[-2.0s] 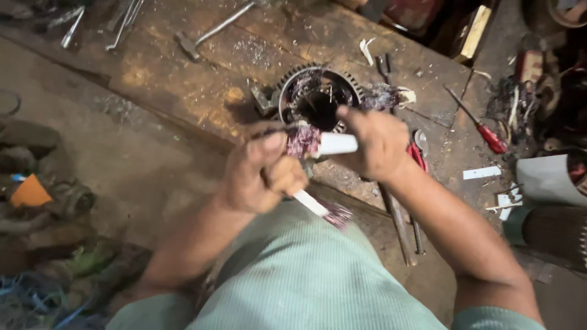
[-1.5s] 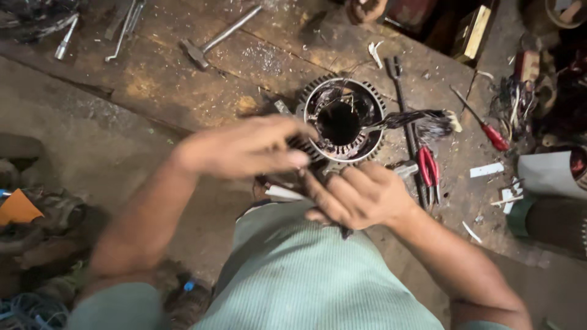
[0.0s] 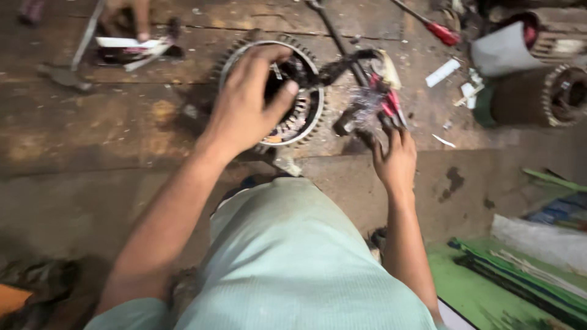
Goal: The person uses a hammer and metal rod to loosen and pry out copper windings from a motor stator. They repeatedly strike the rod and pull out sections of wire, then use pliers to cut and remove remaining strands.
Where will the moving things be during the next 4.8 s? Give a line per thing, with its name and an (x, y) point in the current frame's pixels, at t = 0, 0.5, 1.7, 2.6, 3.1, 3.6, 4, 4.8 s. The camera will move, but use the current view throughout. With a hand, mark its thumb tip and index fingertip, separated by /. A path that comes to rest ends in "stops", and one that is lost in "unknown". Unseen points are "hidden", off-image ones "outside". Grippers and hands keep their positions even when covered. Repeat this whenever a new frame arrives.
long copper winding bundle with cream sleeve: (383, 73) (316, 100) (304, 129) (300, 122) (335, 102) (341, 99) (347, 97) (347, 97)
red-handled cutting pliers: (389, 103) (376, 79) (349, 125) (345, 139) (417, 120) (414, 112) (408, 124) (408, 124)
left hand: (286, 85)/(273, 52) (370, 82)/(342, 58) (273, 132)/(275, 120) (294, 137)/(282, 117) (321, 120)/(301, 106) unknown
right hand: (374, 140)/(387, 126) (376, 96)/(382, 90) (356, 124)/(329, 123) (375, 160)/(340, 151) (412, 132)/(421, 115) (404, 124)/(419, 103) (406, 121)/(423, 96) (318, 141)/(299, 112)

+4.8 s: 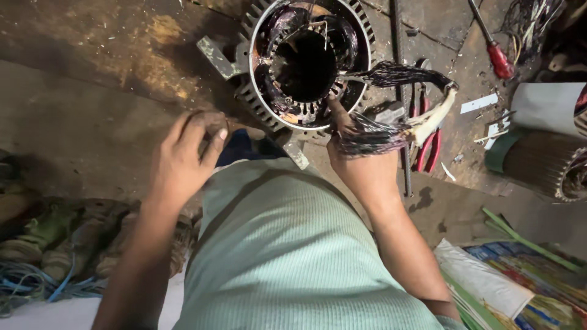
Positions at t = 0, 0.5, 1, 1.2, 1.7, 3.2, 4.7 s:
left hand: (222, 133)/(217, 116) (212, 124)/(209, 108) (221, 122)/(221, 105) (221, 126)/(220, 109) (219, 126)/(217, 110) (249, 186)/(240, 174) (326, 153)/(316, 113)
right hand: (340, 135)/(333, 96) (328, 138)/(334, 95) (332, 140)/(334, 102) (334, 140)/(334, 102) (335, 139)/(333, 104) (331, 141)/(334, 132) (358, 170)/(362, 161)

